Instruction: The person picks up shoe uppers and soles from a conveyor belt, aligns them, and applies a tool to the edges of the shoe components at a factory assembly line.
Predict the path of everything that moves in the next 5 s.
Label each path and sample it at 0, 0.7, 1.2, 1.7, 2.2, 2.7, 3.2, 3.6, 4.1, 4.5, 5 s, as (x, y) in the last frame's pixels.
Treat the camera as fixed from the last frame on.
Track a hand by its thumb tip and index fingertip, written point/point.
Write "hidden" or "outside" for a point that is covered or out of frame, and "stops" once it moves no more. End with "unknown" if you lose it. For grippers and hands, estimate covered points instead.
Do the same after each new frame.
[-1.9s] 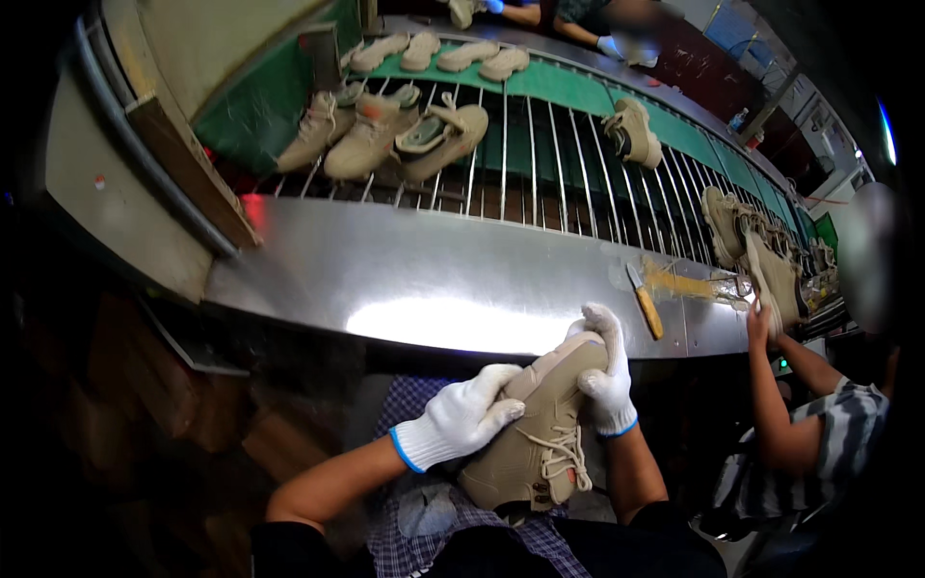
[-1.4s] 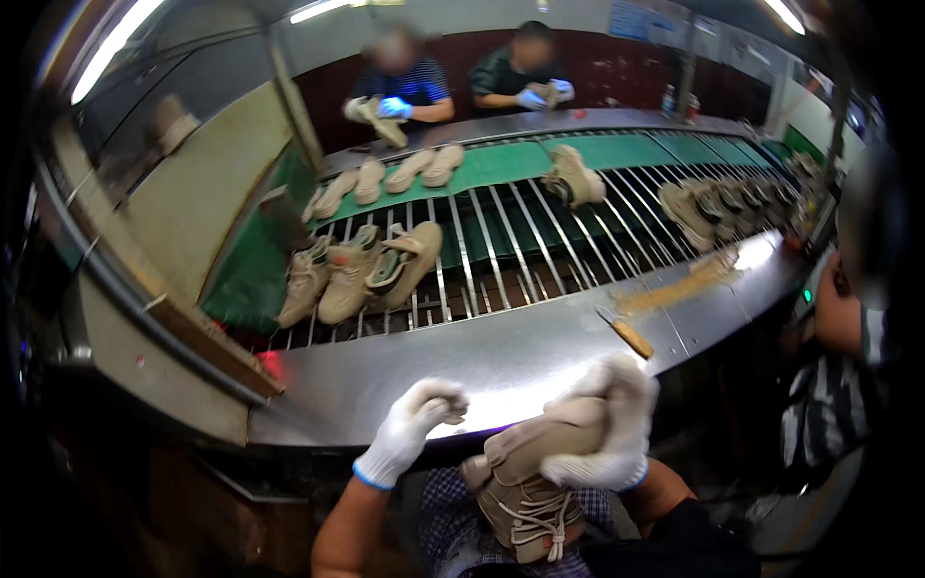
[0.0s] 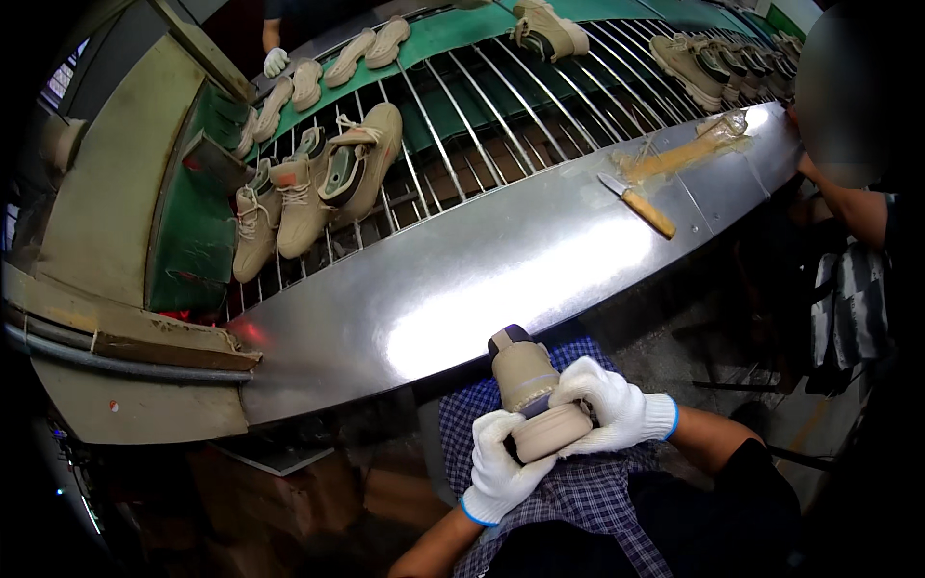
beige lace-up shoe with sole: (533, 393) (538, 383) (492, 334) (439, 245) (365, 324) (414, 312) (422, 309) (410, 313) (445, 305) (461, 308) (475, 315)
wooden-handled knife: (639, 207) (639, 207) (639, 207) (639, 207) (639, 207) (405, 309) (461, 267) (527, 243) (529, 242) (468, 312) (518, 273)
left hand: (552, 450)/(518, 420) (538, 440)/(510, 405) (501, 426)/(391, 332) (463, 252)/(382, 217) (331, 356)/(298, 355) (415, 344)/(357, 298) (427, 334)/(371, 283) (463, 265)/(422, 241) (407, 361)/(355, 306) (429, 317)/(420, 279) (431, 306)/(442, 284)
right hand: (562, 455)/(555, 399) (558, 436)/(556, 358) (525, 271)/(492, 226) (441, 159)/(448, 149) (642, 216)/(631, 184) (450, 309)/(417, 266) (483, 290)/(473, 243) (518, 262)/(527, 231) (521, 261)/(524, 239) (479, 332)/(494, 306) (526, 299)/(535, 277)

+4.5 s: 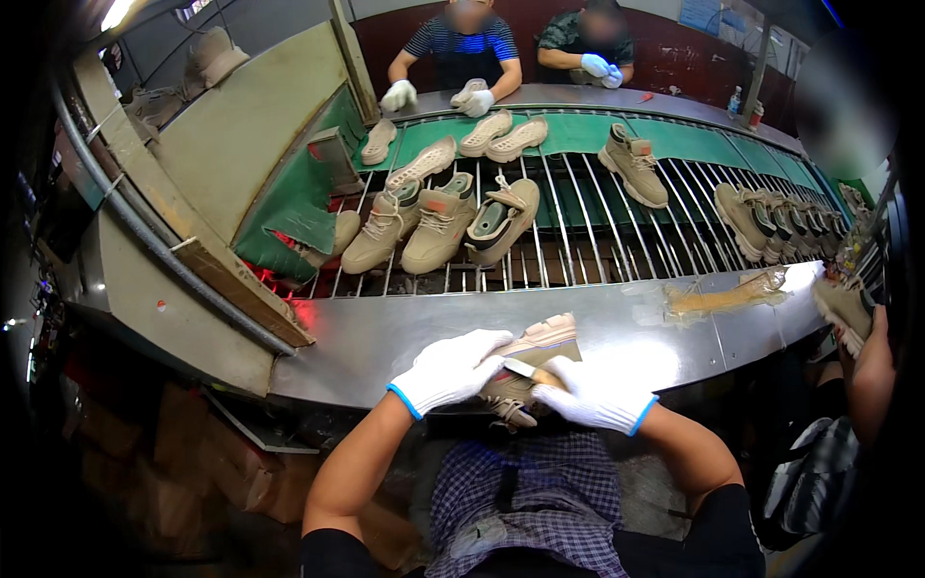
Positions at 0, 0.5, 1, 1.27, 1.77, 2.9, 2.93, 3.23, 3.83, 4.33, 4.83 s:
beige lace-up shoe with sole: (523, 370) (532, 379) (518, 382) (519, 386) (509, 394) (567, 381) (567, 381) (533, 415) (626, 279) (690, 232) (690, 232)
wooden-handled knife: (535, 373) (587, 353) (594, 371) (586, 374) (571, 337) (648, 329) (650, 329) (667, 326) stops
beige rubber sole: (379, 142) (379, 142) (379, 142) (379, 142) (379, 142) (379, 142) (379, 142) (379, 142) (379, 142) (379, 142) (467, 147)
left hand: (499, 367)/(500, 335) (504, 359)/(515, 345) (543, 377)/(539, 325) (547, 381)/(546, 334) (544, 389)/(546, 345) (763, 384)/(756, 371) (743, 392)/(739, 378) (468, 405)/(438, 388) (481, 375)/(469, 356) (413, 278)/(400, 257) (437, 207)/(458, 183)
right hand: (536, 391)/(549, 377) (582, 376)/(591, 363) (594, 383)/(604, 378) (582, 387)/(588, 385) (548, 362)/(567, 335) (637, 320)/(638, 294) (630, 333)/(628, 304) (581, 418)/(572, 379) (683, 290)/(651, 284) (578, 292)/(571, 280) (504, 324)/(500, 313)

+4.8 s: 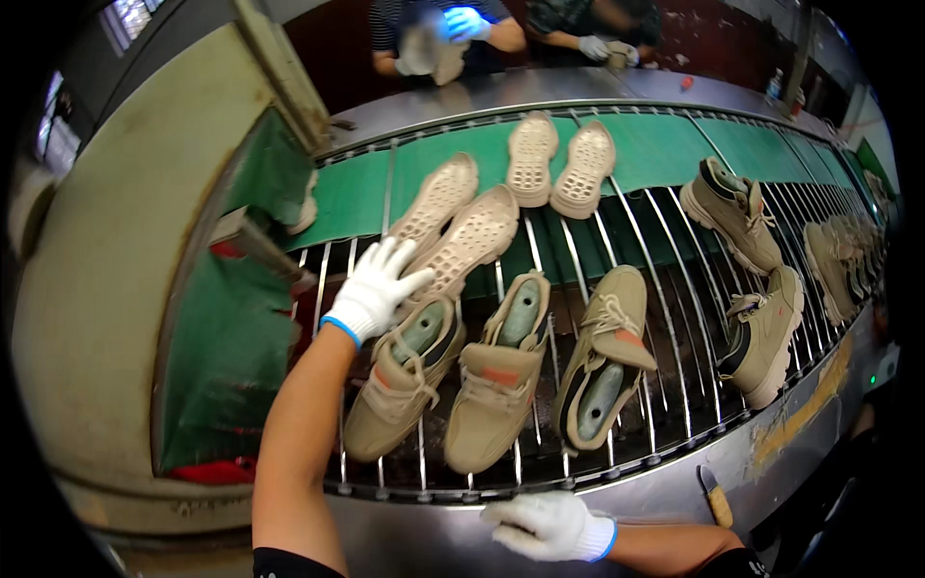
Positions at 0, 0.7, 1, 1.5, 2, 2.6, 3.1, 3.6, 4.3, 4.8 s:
beige lace-up shoe upper: (400, 379) (400, 379) (400, 379) (400, 379) (415, 355) (281, 517) outside (625, 564) outside outside
beige rubber sole: (432, 207) (360, 239) (298, 515) outside (428, 574) (428, 574) outside outside outside outside
beige rubber sole: (465, 243) (376, 238) (387, 515) (521, 564) (509, 565) (509, 565) (509, 565) (509, 565) (595, 563) outside
left hand: (398, 304)/(424, 267) (348, 291)/(340, 263) (370, 554)/(366, 550) outside (395, 408)/(376, 370) (296, 525)/(334, 511) outside outside (582, 548)/(588, 516) outside/(655, 570)
right hand: (495, 533)/(490, 517) (485, 523)/(474, 501) (505, 510)/(501, 483) (555, 573)/(557, 553) (595, 568)/(595, 559) (552, 571)/(550, 547) (671, 576)/outside (652, 548)/(620, 551) (668, 569)/(635, 570) (674, 573)/(638, 573)

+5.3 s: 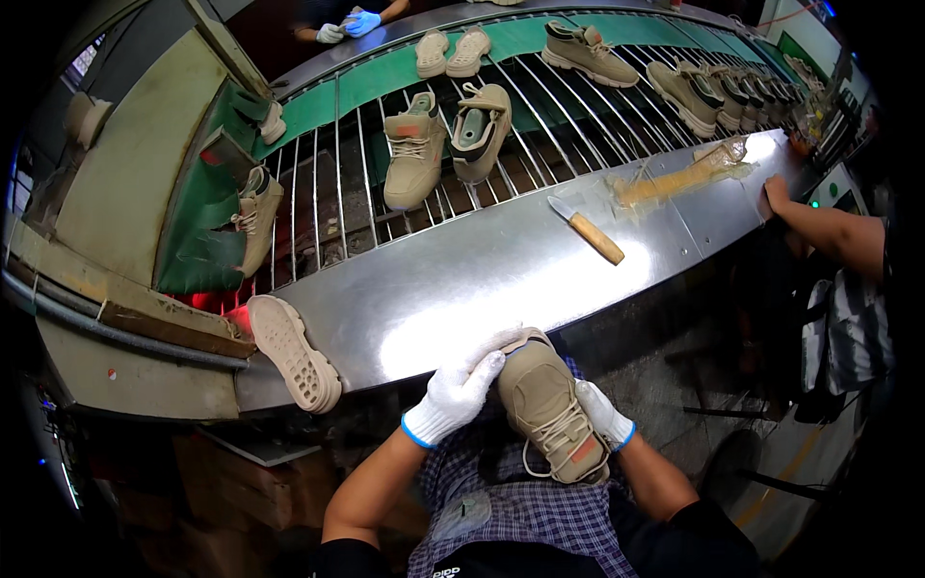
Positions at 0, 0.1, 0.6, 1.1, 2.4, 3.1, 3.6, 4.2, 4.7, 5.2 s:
beige lace-up shoe upper: (552, 410) (549, 410) (542, 411) (536, 406) (433, 467) (425, 471) (454, 445) (473, 457) (482, 451) (474, 464)
beige rubber sole: (517, 376) (517, 376) (510, 381) (500, 355) (412, 399) (405, 407) (445, 341) (481, 352) (502, 352) (495, 371)
left hand: (500, 356)/(515, 327) (496, 356)/(513, 329) (490, 364)/(504, 335) (499, 369)/(483, 317) (356, 398)/(369, 378) (338, 396)/(362, 385) (393, 339)/(416, 330) (451, 377)/(432, 347) (477, 386)/(466, 357) (451, 412)/(469, 362)
right hand: (573, 382)/(543, 383) (571, 384)/(541, 383) (568, 381)/(536, 384) (554, 367)/(519, 370) (467, 420)/(433, 381) (470, 447)/(425, 411) (452, 396)/(422, 317) (479, 381)/(467, 317) (512, 387)/(494, 337) (512, 411)/(491, 352)

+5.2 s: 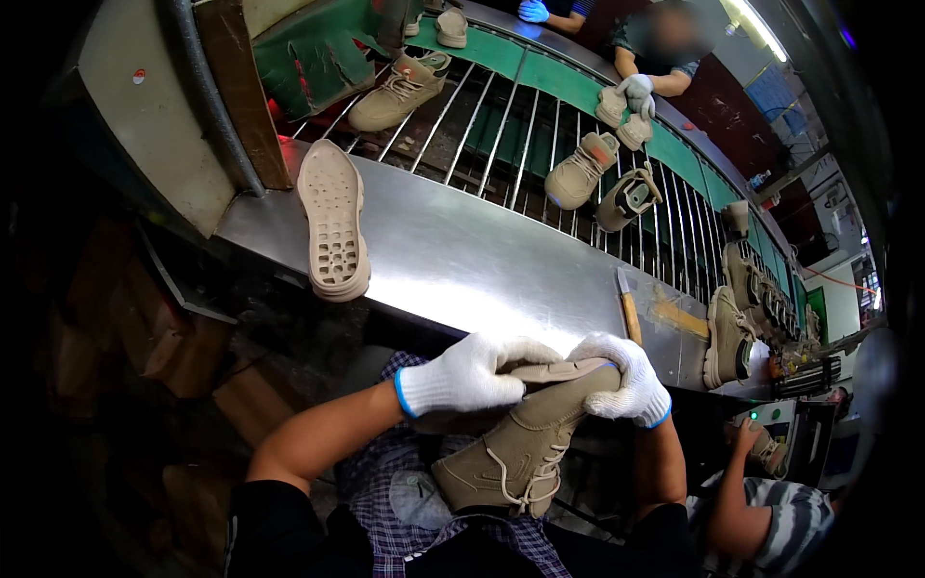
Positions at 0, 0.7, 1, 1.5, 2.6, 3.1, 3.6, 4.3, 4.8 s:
beige lace-up shoe upper: (520, 445) (514, 438) (532, 427) (507, 397) (531, 396) (523, 394) (533, 388) (506, 401) (594, 328)
beige rubber sole: (538, 374) (532, 381) (545, 378) (497, 431) (508, 472) (504, 465) (526, 440) (507, 435) (644, 336)
left hand: (514, 389)/(555, 356) (481, 427)/(517, 394) (420, 397)/(453, 390) (547, 339)/(546, 350) (476, 499)/(501, 464) (480, 489)/(505, 449) (502, 454)/(516, 413) (478, 447)/(467, 405) (585, 386)/(607, 284)
right hand: (579, 412)/(571, 358) (559, 405)/(570, 330) (588, 439)/(652, 349) (476, 458)/(501, 401) (533, 441)/(547, 419) (561, 449)/(592, 401) (506, 464)/(556, 416) (483, 457)/(510, 403) (637, 315)/(626, 285)

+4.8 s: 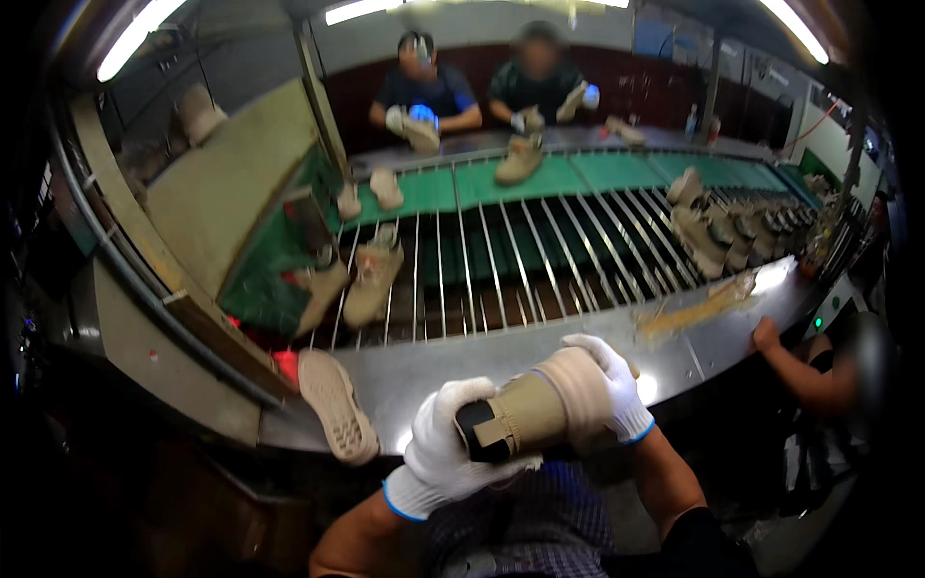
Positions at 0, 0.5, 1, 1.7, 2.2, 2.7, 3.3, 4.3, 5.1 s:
wooden-handled knife: (607, 355) (607, 355) (607, 355) (607, 355) (607, 355) (607, 355) (607, 355) (500, 417) (539, 389)
beige lace-up shoe upper: (529, 412) (515, 361) (440, 342) (423, 338) (414, 351) (467, 364) (481, 399) (496, 407) (505, 414)
beige rubber sole: (581, 393) (546, 329) (468, 306) (450, 319) (434, 329) (487, 329) (483, 369) (503, 377) (506, 386)
left hand: (534, 460)/(496, 387) (531, 394)/(489, 348) (438, 341)/(399, 313) (413, 330)/(380, 303) (388, 335)/(361, 319) (472, 393)/(434, 359) (530, 435)/(541, 415) (477, 382)/(489, 375) (489, 385)/(500, 376)
right hand: (577, 374)/(561, 354) (534, 318)/(523, 306) (460, 321)/(472, 279) (471, 428)/(468, 394) (464, 367)/(461, 342) (517, 342)/(503, 316) (525, 383)/(532, 364) (500, 418)/(485, 425) (551, 407)/(555, 389)

